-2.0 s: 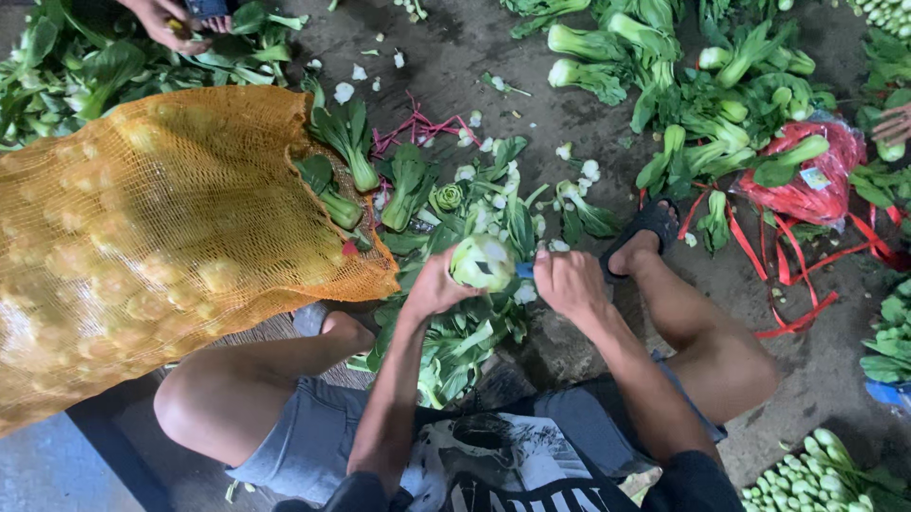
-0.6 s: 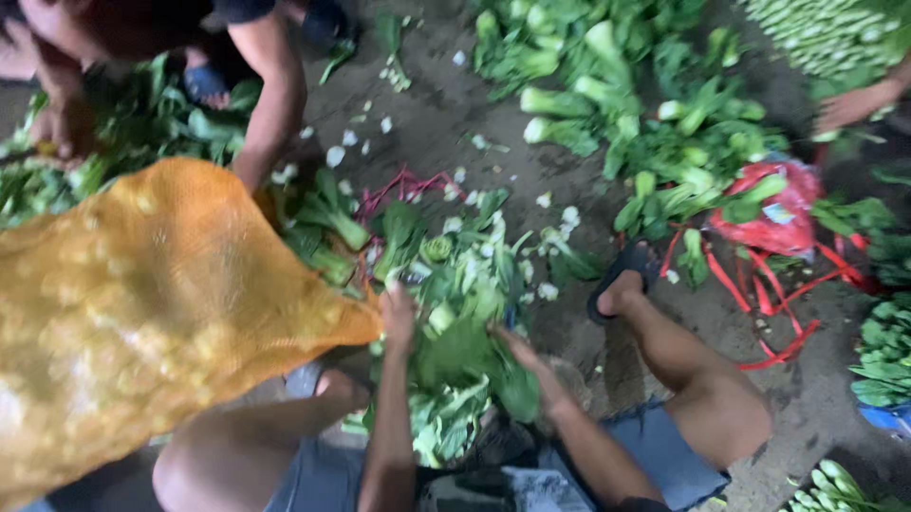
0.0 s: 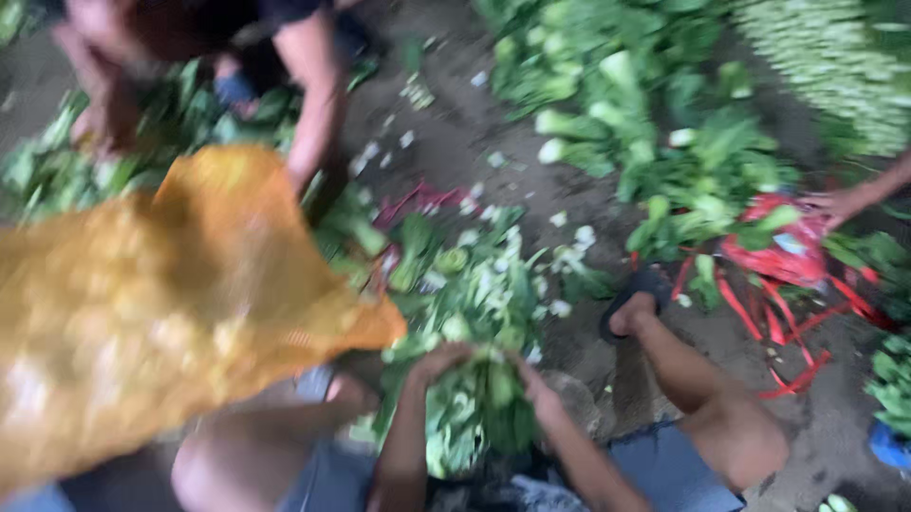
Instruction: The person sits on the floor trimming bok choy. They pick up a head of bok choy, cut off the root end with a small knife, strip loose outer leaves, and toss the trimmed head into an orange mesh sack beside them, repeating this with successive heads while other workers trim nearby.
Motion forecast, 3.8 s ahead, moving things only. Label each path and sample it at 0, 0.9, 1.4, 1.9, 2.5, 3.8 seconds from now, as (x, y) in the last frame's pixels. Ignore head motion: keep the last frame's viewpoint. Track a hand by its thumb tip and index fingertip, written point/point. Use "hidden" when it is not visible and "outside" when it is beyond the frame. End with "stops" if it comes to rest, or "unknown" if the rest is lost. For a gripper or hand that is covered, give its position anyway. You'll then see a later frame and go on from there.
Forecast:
blue-handled knife: hidden (677, 294) (573, 301) (504, 330) (535, 303) (568, 300)
bok choy head: (411, 253) (412, 253) (434, 283) (480, 316) (482, 334) (555, 329)
bok choy head: (362, 253) (362, 253) (362, 253) (362, 253) (362, 253) (401, 282)
left hand: (480, 345)/(486, 344) (421, 281)/(386, 245) (455, 282)/(426, 260) (490, 333)/(473, 299) (508, 345)/(477, 312) (418, 297)/(386, 286)
right hand: (511, 360)/(497, 341) (652, 305)/(645, 302) (566, 310)/(555, 312) (517, 311)/(528, 331) (546, 298)/(552, 322) (538, 348)/(547, 307)

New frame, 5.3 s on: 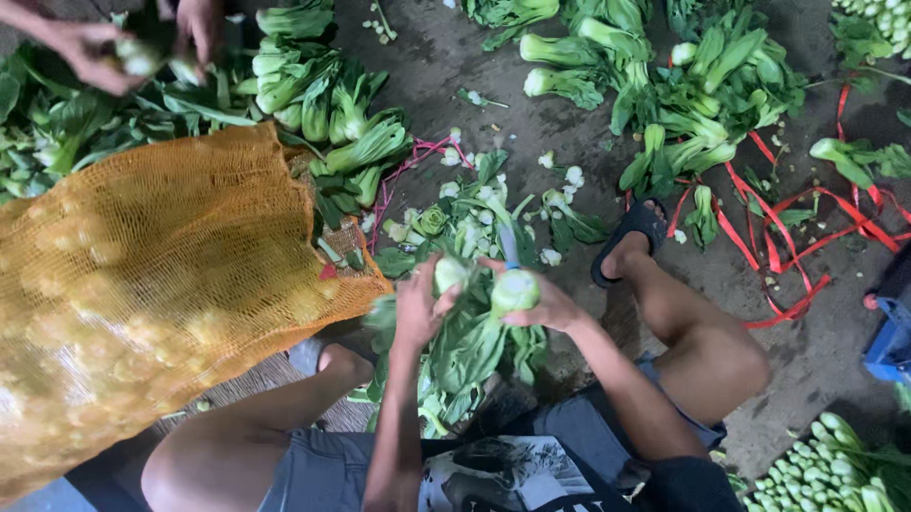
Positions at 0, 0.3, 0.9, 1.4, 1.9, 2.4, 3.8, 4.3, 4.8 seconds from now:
blue-handled knife: (511, 259) (497, 267) (489, 254) (551, 250) (617, 245) (568, 241) (509, 264) (523, 270) (534, 264)
bok choy head: (515, 299) (502, 304) (491, 299) (532, 117) hidden hidden hidden hidden hidden
bok choy head: (450, 280) (438, 287) (440, 285) (500, 126) hidden hidden hidden hidden hidden
bok choy head: (367, 183) (367, 183) (367, 183) (367, 183) (369, 190) (451, 261) (452, 280) (510, 306) (525, 288)
bok choy head: hidden hidden hidden hidden hidden (390, 192) (390, 192) (392, 204) (407, 241)
left hand: (465, 283)/(441, 249) (447, 292)/(438, 263) (438, 258)/(441, 253) (418, 248)/(416, 254) (352, 189)/(337, 157) (450, 278)/(433, 259) (470, 283)/(456, 264) (412, 213)/(379, 219) (422, 250)/(386, 232)
right hand: (508, 320)/(489, 277) (492, 329)/(476, 288) (480, 301)/(471, 284) (563, 119)/(546, 120) (603, 249)/(600, 246) (559, 256)/(550, 257) (502, 273)/(499, 271) (520, 308)/(510, 276) (509, 315)/(517, 264)

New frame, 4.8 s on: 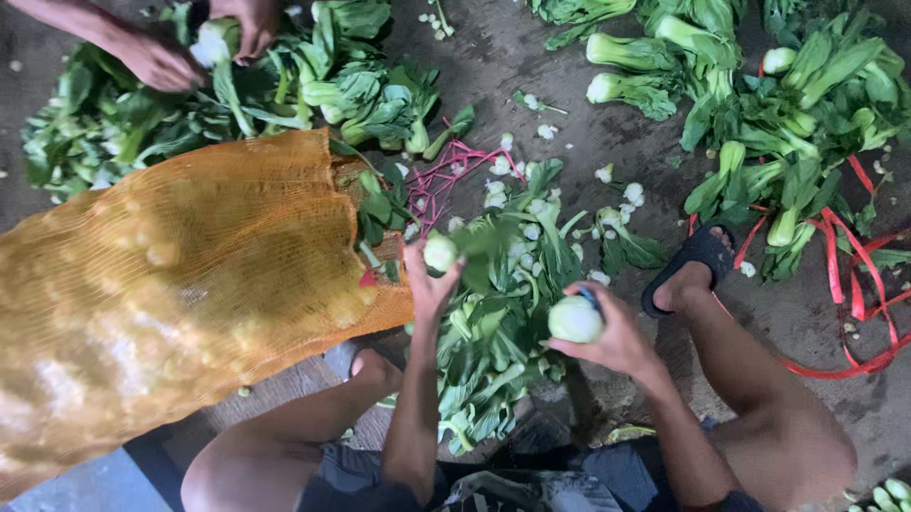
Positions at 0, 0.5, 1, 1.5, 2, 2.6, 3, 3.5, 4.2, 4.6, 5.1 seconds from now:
blue-handled knife: (587, 296) (515, 318) (568, 292) (539, 353) (655, 80) (706, 201) (663, 226) (651, 237) (659, 258) (662, 265) (597, 281)
orange mesh sack: (164, 292) (164, 292) (164, 292) (164, 292) (164, 292) (105, 301) (110, 304) (114, 295) (171, 301) stops
bok choy head: (574, 320) (524, 339) (558, 312) (527, 321) outside hidden hidden hidden hidden hidden hidden
bok choy head: (450, 252) (487, 298) (492, 312) (493, 319) outside hidden hidden hidden hidden hidden hidden
bok choy head: hidden hidden hidden hidden hidden hidden hidden hidden (474, 303) (496, 288) (483, 281)
left hand: (465, 263)/(429, 240) (517, 333)/(490, 281) (514, 338)/(488, 286) (439, 271)/(451, 275) (449, 270)/(444, 261) (336, 194)/(339, 191) (244, 194)/(237, 194) (297, 189)/(288, 185) (525, 350)/(528, 340) (455, 256)/(456, 274) (478, 282)/(467, 257)
right hand: (554, 348)/(568, 293) (524, 352)/(530, 314) (548, 339)/(561, 295) (529, 312)/(521, 291) (670, 4)/(658, 25) (694, 208)/(681, 207) (653, 242)/(641, 237) (641, 250)/(626, 243) (646, 273)/(636, 264) (646, 279)/(638, 269) (596, 290)/(584, 287)

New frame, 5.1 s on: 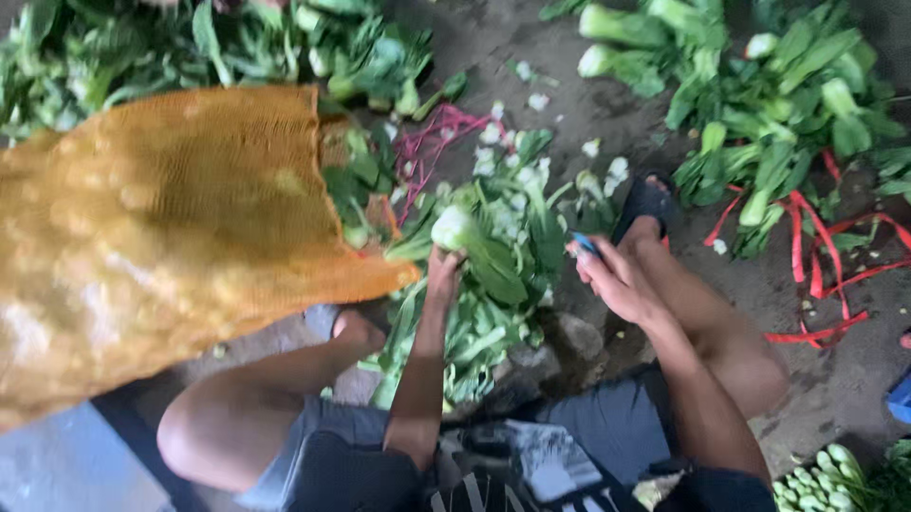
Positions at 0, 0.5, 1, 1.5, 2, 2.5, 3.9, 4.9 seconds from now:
blue-handled knife: (584, 245) (511, 272) (514, 270) (531, 260) (633, 171) (566, 228) (632, 217) (527, 272)
bok choy head: (470, 245) (483, 251) (487, 260) (503, 275) (613, 123) hidden hidden hidden
small bok choy head: hidden hidden hidden hidden hidden (410, 231) (580, 274) (530, 290)
small bok choy head: (356, 229) (356, 229) (356, 229) (356, 229) (356, 229) (356, 229) (356, 229) (501, 268)
left hand: (466, 244)/(455, 220) (513, 279)/(476, 236) (510, 285)/(478, 242) (489, 254)/(483, 240) (413, 248)/(393, 210) (429, 239)/(409, 210) (406, 233)/(398, 216) (512, 288)/(510, 258)
right hand: (583, 253)/(571, 251) (531, 256)/(539, 269) (537, 251)/(550, 272) (520, 267)/(527, 250) (662, 147)/(623, 148) (563, 216)/(548, 224) (603, 246)/(594, 225) (520, 302)/(531, 271)

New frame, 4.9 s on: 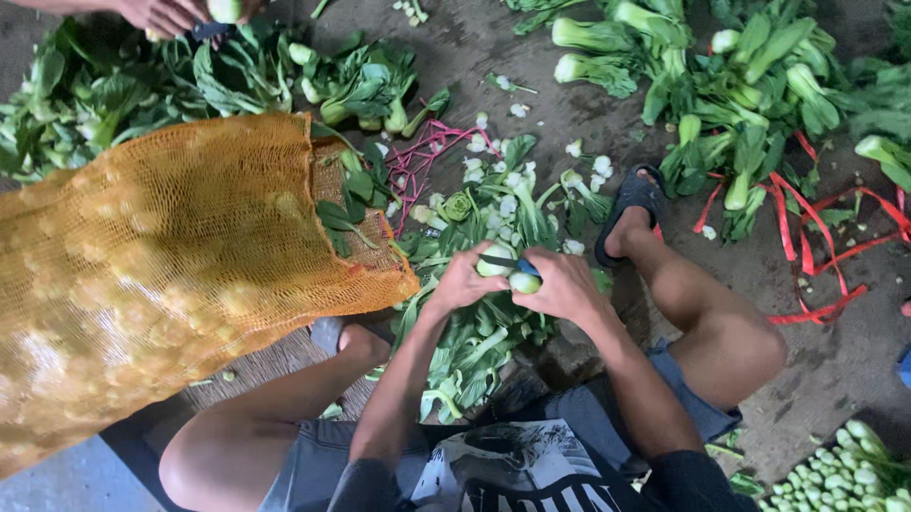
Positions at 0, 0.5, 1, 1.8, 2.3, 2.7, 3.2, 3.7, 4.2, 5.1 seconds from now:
blue-handled knife: (521, 265) (514, 272) (515, 277) (504, 326) (718, 219) (721, 240) (708, 227) (688, 218) (689, 215) (665, 229)
orange mesh sack: (164, 270) (164, 270) (164, 270) (164, 270) (164, 270) (100, 297) (91, 289) (94, 291) (98, 297) (134, 280)
small bok choy head: (525, 282) (519, 286) (516, 291) (484, 285) hidden hidden hidden hidden hidden hidden
small bok choy head: (494, 260) (489, 274) (485, 275) (465, 303) hidden hidden hidden hidden hidden hidden
left hand: (509, 284)/(504, 256) (498, 295)/(497, 272) (496, 299)/(491, 276) (454, 244)/(464, 249) (444, 241)/(434, 229) (353, 255)/(338, 248) (255, 175)/(237, 164) (271, 171)/(254, 158) (294, 210)/(279, 194) (372, 308)/(366, 289)
right hand: (517, 294)/(524, 263) (515, 295)/(524, 271) (512, 301)/(519, 274) (491, 276)/(493, 262) (743, 185)/(738, 185) (738, 208)/(729, 210) (698, 213)/(689, 211) (673, 222)/(665, 224) (668, 222)/(662, 225) (644, 235)/(641, 230)

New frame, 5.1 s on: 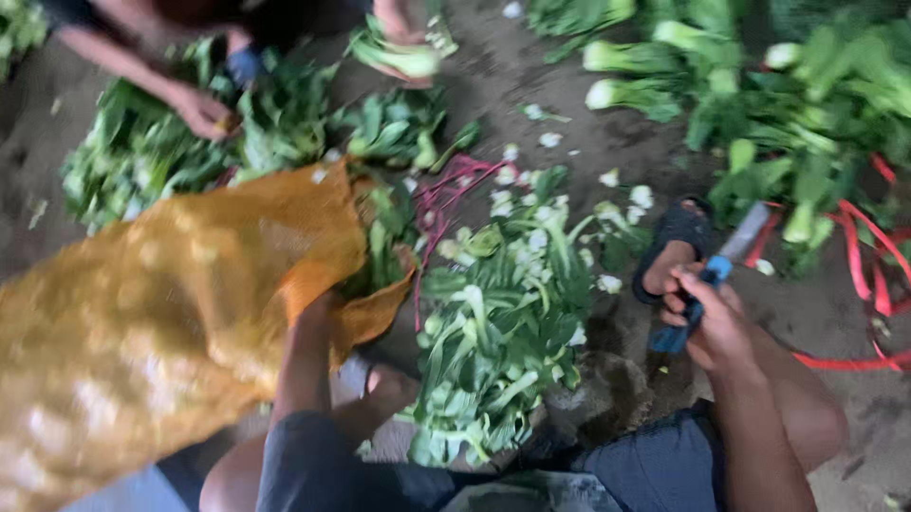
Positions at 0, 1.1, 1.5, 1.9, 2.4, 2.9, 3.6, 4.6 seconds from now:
blue-handled knife: (712, 273) (715, 278) (684, 284) (632, 280) (638, 279) (580, 316) (564, 315) (590, 309)
orange mesh sack: (178, 320) (214, 346) stops
bunch of bok choy: (379, 242) (479, 217) (469, 311) (473, 274) stops
bok choy head: hidden hidden hidden (480, 358) (478, 351) (501, 318) (528, 331) (553, 331)
left hand: (402, 336)/(396, 317) (411, 268)/(422, 237) (400, 302)/(400, 294) (438, 344)/(432, 335) (513, 369)/(511, 326) (513, 346)/(488, 280) (498, 302)/(511, 291) (515, 313)/(517, 314)
right hand: (687, 278)/(683, 272) (682, 280)/(686, 274) (655, 289)/(653, 286) (612, 288)/(609, 289) (619, 287)/(611, 288) (566, 318)/(564, 315) (524, 331)/(535, 305) (555, 327)/(575, 320)

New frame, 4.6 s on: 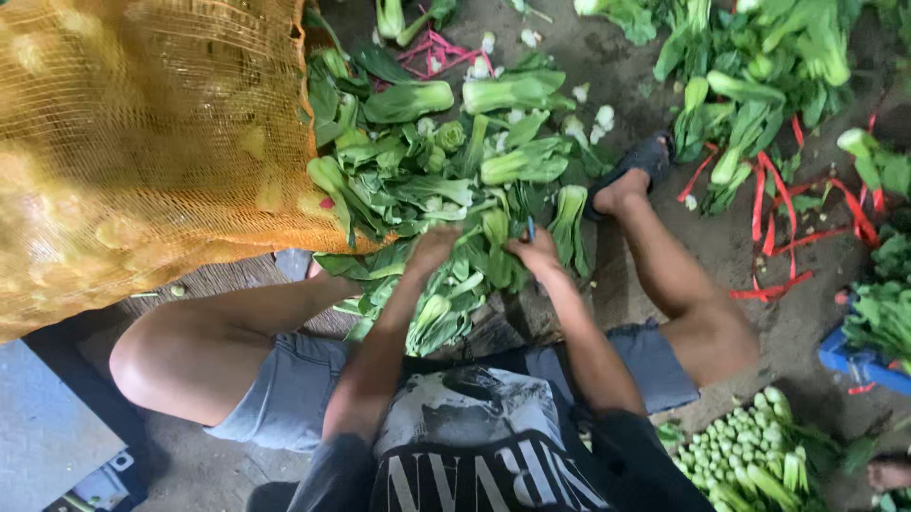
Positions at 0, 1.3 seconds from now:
left hand: (461, 223)/(460, 227) (466, 260)/(450, 233)
right hand: (496, 242)/(516, 238) (536, 219)/(540, 259)

